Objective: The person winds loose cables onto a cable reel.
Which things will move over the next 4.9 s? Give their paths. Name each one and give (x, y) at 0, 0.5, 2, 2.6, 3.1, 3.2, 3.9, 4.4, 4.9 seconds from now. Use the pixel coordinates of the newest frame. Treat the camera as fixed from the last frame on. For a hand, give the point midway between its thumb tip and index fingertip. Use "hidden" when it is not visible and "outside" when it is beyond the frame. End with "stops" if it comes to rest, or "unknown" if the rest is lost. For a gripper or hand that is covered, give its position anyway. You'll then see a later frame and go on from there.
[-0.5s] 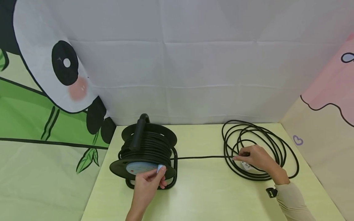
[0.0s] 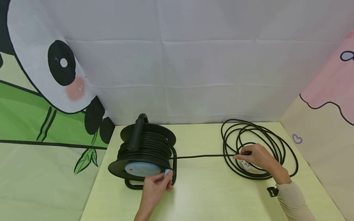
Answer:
left hand: (168, 175) (169, 179) (130, 181) (114, 173) (113, 169) (114, 168) (120, 165) (132, 165) (145, 167)
right hand: (233, 159) (235, 157) (246, 150) (246, 151) (240, 151) (240, 151) (238, 154) (234, 155) (228, 155)

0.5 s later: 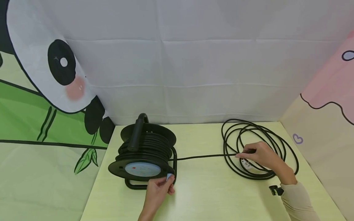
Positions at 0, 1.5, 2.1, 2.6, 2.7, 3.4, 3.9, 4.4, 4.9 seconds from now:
left hand: (170, 179) (130, 181) (115, 172) (113, 169) (114, 168) (120, 165) (133, 165) (145, 167) (160, 170)
right hand: (235, 157) (246, 150) (247, 151) (241, 151) (241, 151) (239, 153) (235, 155) (228, 155) (228, 152)

